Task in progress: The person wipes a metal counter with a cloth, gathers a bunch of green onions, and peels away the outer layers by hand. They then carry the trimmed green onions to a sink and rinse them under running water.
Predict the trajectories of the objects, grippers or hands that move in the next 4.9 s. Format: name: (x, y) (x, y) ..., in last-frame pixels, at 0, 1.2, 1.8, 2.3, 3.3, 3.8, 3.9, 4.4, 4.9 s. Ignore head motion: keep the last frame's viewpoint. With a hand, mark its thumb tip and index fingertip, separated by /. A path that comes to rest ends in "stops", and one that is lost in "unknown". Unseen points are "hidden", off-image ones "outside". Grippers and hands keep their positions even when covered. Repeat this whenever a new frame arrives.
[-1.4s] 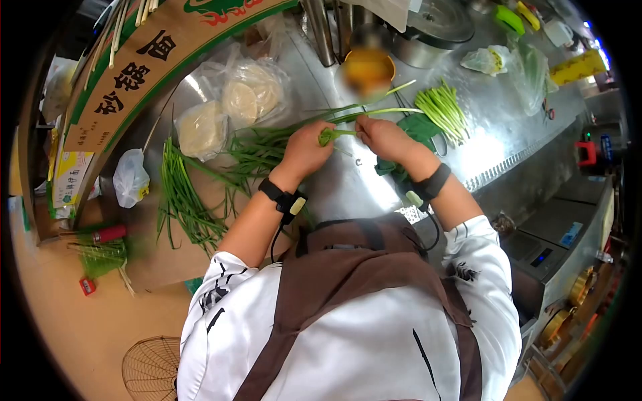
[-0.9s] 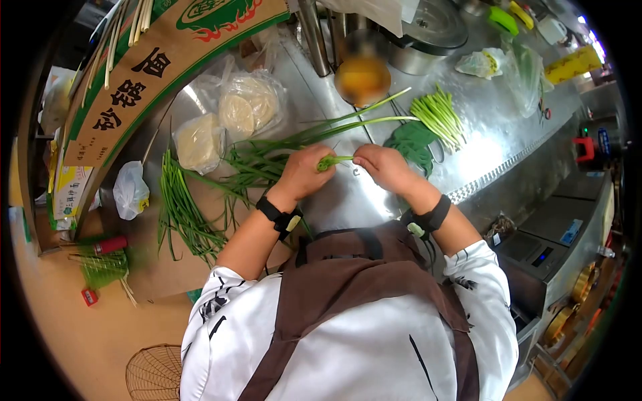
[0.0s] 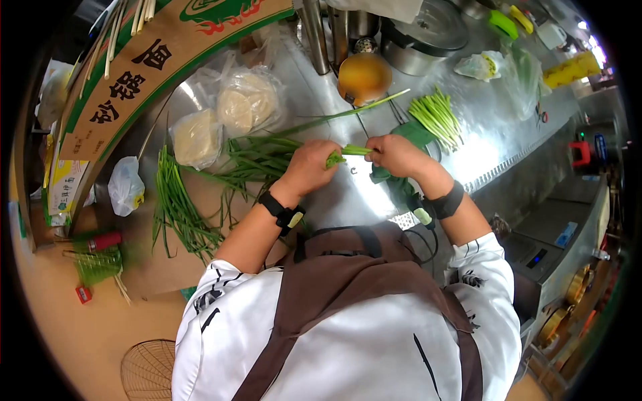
bunch of green onions: (271, 160) (277, 173) (263, 157) (253, 171) (220, 194) (240, 180) (239, 177) (175, 190) (124, 295)
single long green onion: (336, 116) (332, 116) (332, 144) (312, 153) hidden hidden hidden hidden hidden
handful of pale green onion stems: (359, 151) (381, 108) (374, 146) (360, 158) (317, 139) (322, 152) (322, 153) (437, 104) (441, 94)
left hand: (334, 159)/(337, 149) (290, 129)/(279, 127) (332, 152)/(332, 144) (313, 166)/(313, 155) (270, 161)/(270, 146) (303, 167)/(307, 158) (303, 169)/(306, 158) (107, 171)/(111, 167) (63, 245)/(67, 247)
right hand: (366, 156)/(374, 156) (384, 116)/(384, 104) (378, 153)/(379, 148) (356, 168)/(360, 166) (320, 149)/(318, 147) (325, 167)/(326, 166) (325, 167)/(327, 168) (436, 111)/(436, 99) (440, 103)/(449, 87)

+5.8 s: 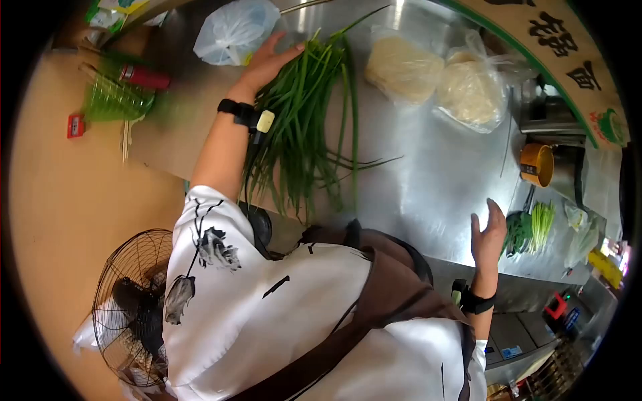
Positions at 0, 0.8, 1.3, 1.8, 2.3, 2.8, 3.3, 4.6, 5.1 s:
bunch of green onions: (299, 115) (307, 110) (270, 112) (216, 134) (193, 147) (280, 110) (383, 73) (402, 160) (412, 143)
loose green onion leaf: (363, 19) (363, 19) (363, 19) (358, 22) (332, 83) (277, 37) hidden hidden hidden
left hand: (305, 48)/(279, 33) (322, 72)/(313, 72) (278, 82)/(279, 65) (190, 120)/(193, 102) (170, 136)/(172, 118) (259, 65)/(285, 49) outside (238, 54)/(272, 45) (309, 36)/(331, 39)
right hand: (477, 214)/(490, 198) (327, 69)/(316, 76) (273, 85)/(274, 66) (342, 26)/(340, 20) (332, 85)/(331, 81) (296, 56)/(288, 52) (561, 278)/(569, 261) (528, 308)/(536, 311) (558, 383)/(550, 376)

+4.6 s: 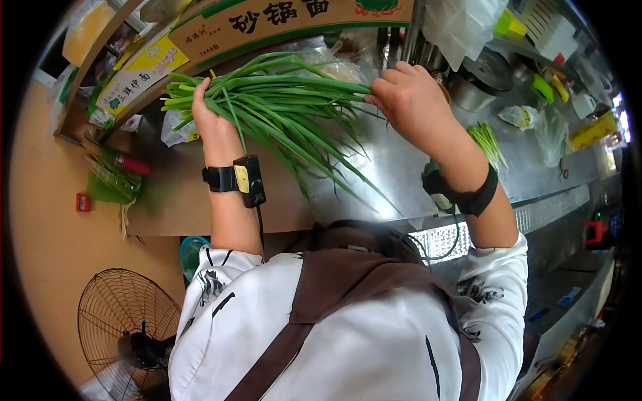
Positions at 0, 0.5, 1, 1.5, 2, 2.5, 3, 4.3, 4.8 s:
bunch of green onions: (271, 100) (288, 104) (277, 99) (278, 101) (277, 104) (276, 102) (279, 96) (271, 96) (273, 98)
handful of torn green onion tips: hidden hidden (413, 101) (390, 129) (412, 128) (437, 129) (465, 131) (379, 123) (376, 149)
left hand: (204, 77)/(212, 75) (226, 77)/(234, 76) (216, 80)/(225, 77) (209, 79)/(219, 75) (217, 73)/(225, 73) (219, 70)/(229, 68) (206, 73)/(221, 63) (206, 71)/(220, 60) (211, 78)/(223, 72)
right hand: (373, 98)/(382, 94) (427, 64)/(407, 73) (391, 91)/(390, 81) (374, 122)/(374, 110) (336, 101)/(334, 87) (336, 96)/(337, 91) (468, 108)/(447, 107) (352, 127)/(357, 107) (345, 148)/(355, 142)

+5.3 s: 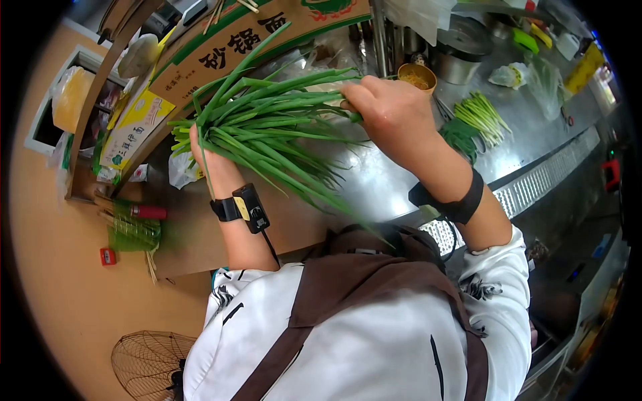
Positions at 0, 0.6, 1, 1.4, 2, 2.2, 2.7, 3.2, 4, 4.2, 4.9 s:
bunch of green onions: (261, 125) (269, 128) (268, 132) (280, 127) (287, 112) (272, 109) (282, 113) (290, 114) (304, 116) (296, 113) (296, 113)
handful of torn green onion tips: (355, 115) (402, 81) (372, 112) (383, 79) (498, 89) (448, 115) (356, 105) (428, 114) (389, 92) (412, 87) (345, 109)
left hand: (198, 114)/(211, 104) (204, 116)/(218, 105) (206, 114)/(218, 104) (221, 108)/(234, 102) (221, 100)/(234, 90) (211, 101)/(224, 90) (224, 101)/(237, 89) (224, 107)/(240, 97) (243, 103)/(253, 97) (238, 105)/(247, 100) (245, 101)/(255, 97)
right hand: (353, 101)/(352, 89) (387, 66)/(384, 66) (349, 120)/(353, 118) (358, 65)/(351, 80) (504, 66)/(490, 60) (437, 97)/(424, 100) (338, 113)/(337, 99) (428, 88)/(419, 96) (365, 87)/(367, 82) (406, 62)/(401, 69) (337, 105)/(340, 86)

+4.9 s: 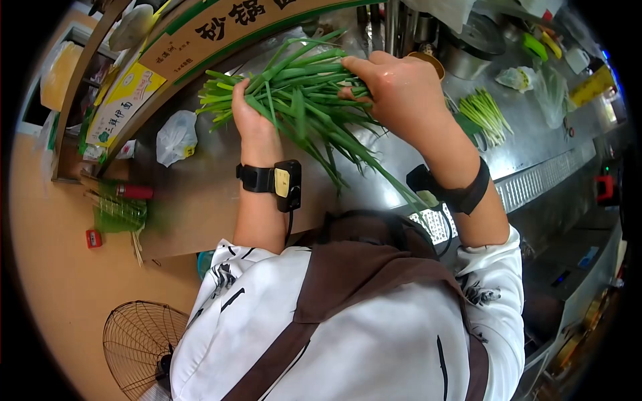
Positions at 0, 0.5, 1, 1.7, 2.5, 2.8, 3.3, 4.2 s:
bunch of green onions: (299, 92) (283, 91) (267, 69) (269, 56) (271, 58) (268, 61) (258, 59) (264, 67)
handful of torn green onion tips: (359, 94) (425, 63) (384, 139) (350, 131) (349, 165) (357, 156) (395, 135) (336, 148)
left hand: (244, 77)/(255, 73) (224, 80)/(235, 73) (200, 64)/(211, 52) (202, 46)/(212, 37) (211, 56)/(227, 45) (207, 65)/(223, 56) (212, 70)/(215, 59) (217, 70)/(227, 59)
right hand: (351, 88)/(356, 68) (401, 43)/(397, 44) (367, 133)/(366, 137) (334, 124)/(338, 121) (332, 150)/(316, 154) (336, 145)/(337, 146) (392, 105)/(379, 111) (334, 147)/(339, 144)

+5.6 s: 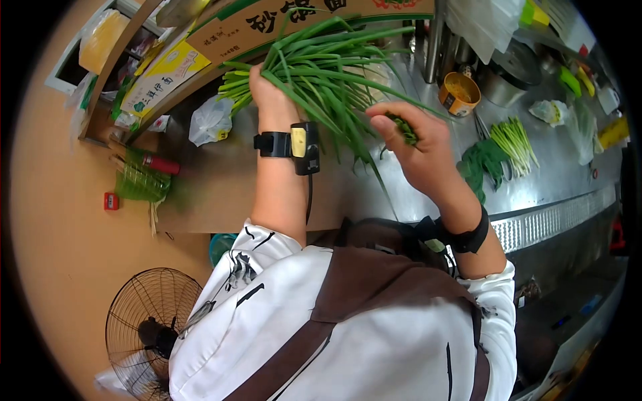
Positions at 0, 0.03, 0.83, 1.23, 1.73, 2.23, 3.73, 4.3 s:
bunch of green onions: (316, 75) (315, 76) (311, 77) (303, 81) (321, 88) (354, 80) (517, 76) (597, 130)
handful of torn green onion tips: (403, 128) (398, 130) (344, 89) (349, 109) (368, 132) (489, 151) (571, 247) (588, 223)
left hand: (260, 57)/(277, 48) (260, 57)/(278, 48) (279, 59)/(285, 59) (268, 61)/(268, 60) (277, 63)/(290, 63) (301, 44)/(315, 44) (506, 44)/(504, 43) (601, 122)/(595, 113)
right hand: (369, 122)/(373, 110) (365, 121)/(369, 109) (340, 88)/(343, 78) (350, 111)/(346, 99) (346, 115)/(350, 123) (469, 134)/(465, 133) (572, 233)/(572, 240) (589, 220)/(590, 207)

